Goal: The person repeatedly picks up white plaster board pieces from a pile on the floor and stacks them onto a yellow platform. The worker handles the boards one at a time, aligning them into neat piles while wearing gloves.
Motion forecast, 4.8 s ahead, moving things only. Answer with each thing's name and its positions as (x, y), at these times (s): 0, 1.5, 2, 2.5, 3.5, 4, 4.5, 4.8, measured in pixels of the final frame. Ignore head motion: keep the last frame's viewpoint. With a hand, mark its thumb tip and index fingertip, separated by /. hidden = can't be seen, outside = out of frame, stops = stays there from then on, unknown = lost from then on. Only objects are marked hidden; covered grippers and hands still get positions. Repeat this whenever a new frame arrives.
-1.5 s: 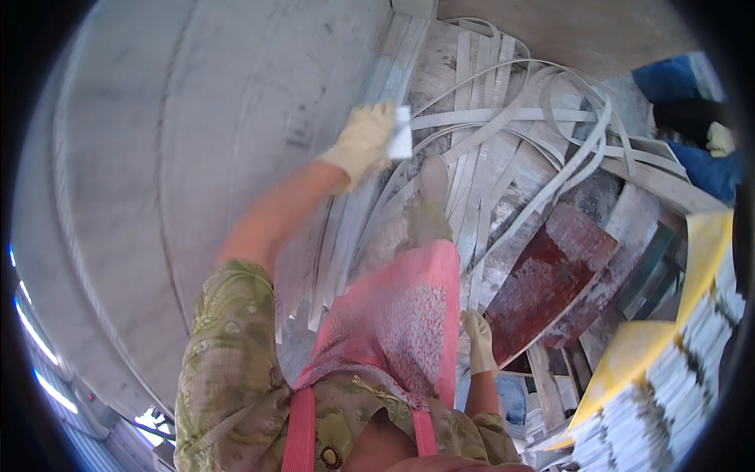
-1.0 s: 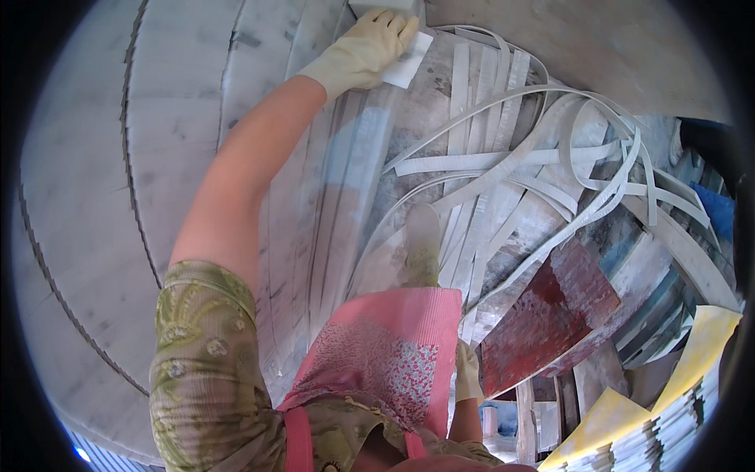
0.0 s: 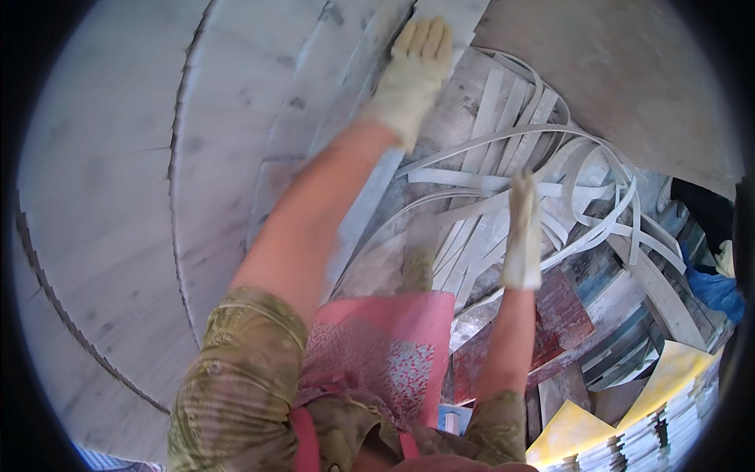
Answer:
left hand: (425, 79)/(439, 40) (381, 186)/(382, 152) (336, 299)/(334, 287) (296, 333)/(299, 329) (333, 368)/(330, 368) (399, 417)/(393, 409) outside/(444, 471) outside
right hand: (533, 190)/(525, 173) (490, 181)/(505, 149) (408, 393)/(411, 395) (412, 408)/(414, 408) (437, 436)/(429, 433) (459, 415)/(456, 411) (453, 435)/(452, 428) (464, 455)/(464, 449)

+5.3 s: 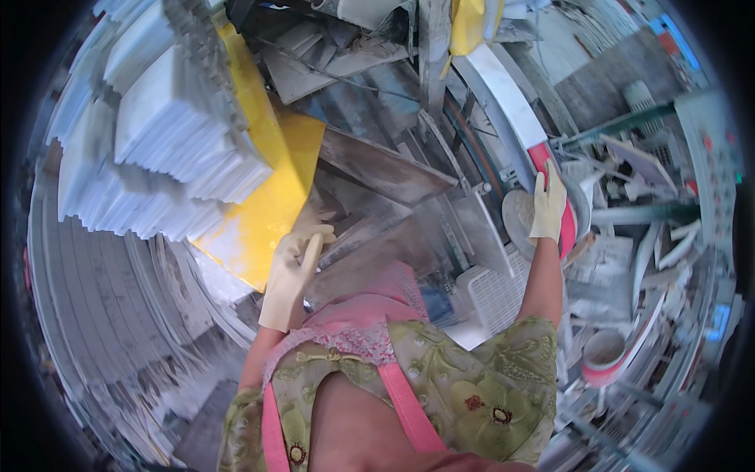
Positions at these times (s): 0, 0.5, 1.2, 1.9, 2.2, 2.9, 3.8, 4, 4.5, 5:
white rectangular board piece: (519, 118) (519, 118) (508, 103) (261, 279) (204, 262) (209, 251) (250, 246) (251, 245) (253, 262) (206, 290)
white rectangular board piece: hidden hidden hidden hidden hidden (497, 77) (491, 72) (490, 62) (252, 206) (244, 209)
left hand: (319, 235)/(328, 234) (403, 180)/(401, 178) (359, 199)/(362, 196) (291, 223)/(286, 217) (240, 216)/(240, 230) (221, 224)/(215, 231) (229, 226)/(219, 234) (230, 222)/(225, 229) (232, 221)/(239, 224) (252, 210)/(247, 225)
right hand: (542, 175)/(550, 163) (524, 130)/(526, 111) (512, 111)/(501, 79) (326, 162)/(319, 163) (227, 245)/(224, 221) (509, 128)/(501, 120) (500, 98)/(491, 78) (505, 77)/(504, 75) (256, 211)/(252, 209) (271, 252)/(257, 226)

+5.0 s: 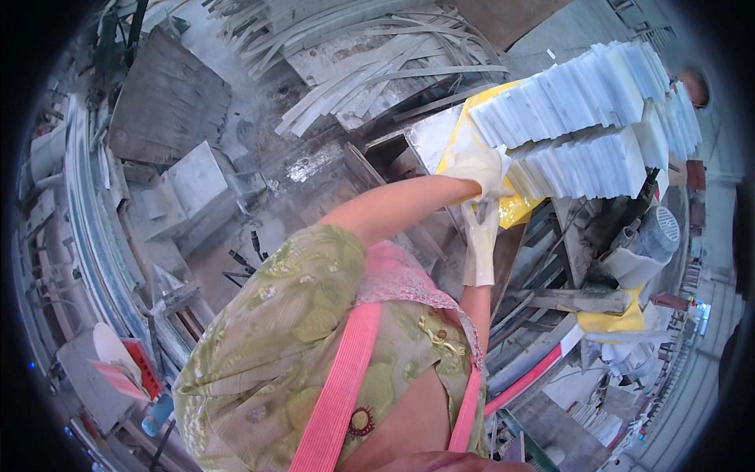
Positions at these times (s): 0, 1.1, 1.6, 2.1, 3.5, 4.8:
white rectangular board piece: hidden hidden hidden hidden (495, 171) (436, 142)
left hand: (514, 190)/(488, 174) (493, 201)/(484, 170) (498, 187)/(494, 159) (500, 185)/(492, 168) (501, 179)/(478, 166) (446, 143)/(436, 117)
right hand: (467, 196)/(481, 180) (460, 206)/(473, 193) (524, 171)/(508, 162) (512, 168)/(500, 162) (544, 297)/(541, 286) (565, 317)/(575, 328)

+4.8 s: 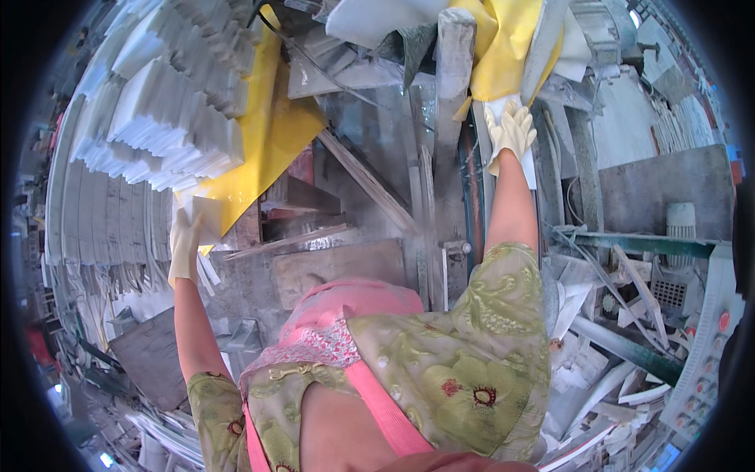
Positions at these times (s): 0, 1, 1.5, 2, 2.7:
white rectangular board piece: (202, 218) (206, 204) (193, 193) (188, 200) (192, 201)
white rectangular board piece: (506, 127) (522, 197) (520, 186) (520, 178) (211, 197)
left hand: (200, 214)/(186, 210) (214, 202)/(197, 201) (210, 202)/(202, 203) (198, 199)/(196, 209) (205, 203)/(206, 212)
right hand: (485, 112)/(514, 102) (515, 231)/(523, 209) (519, 201)/(526, 172) (518, 183)/(529, 162) (203, 203)/(211, 194)

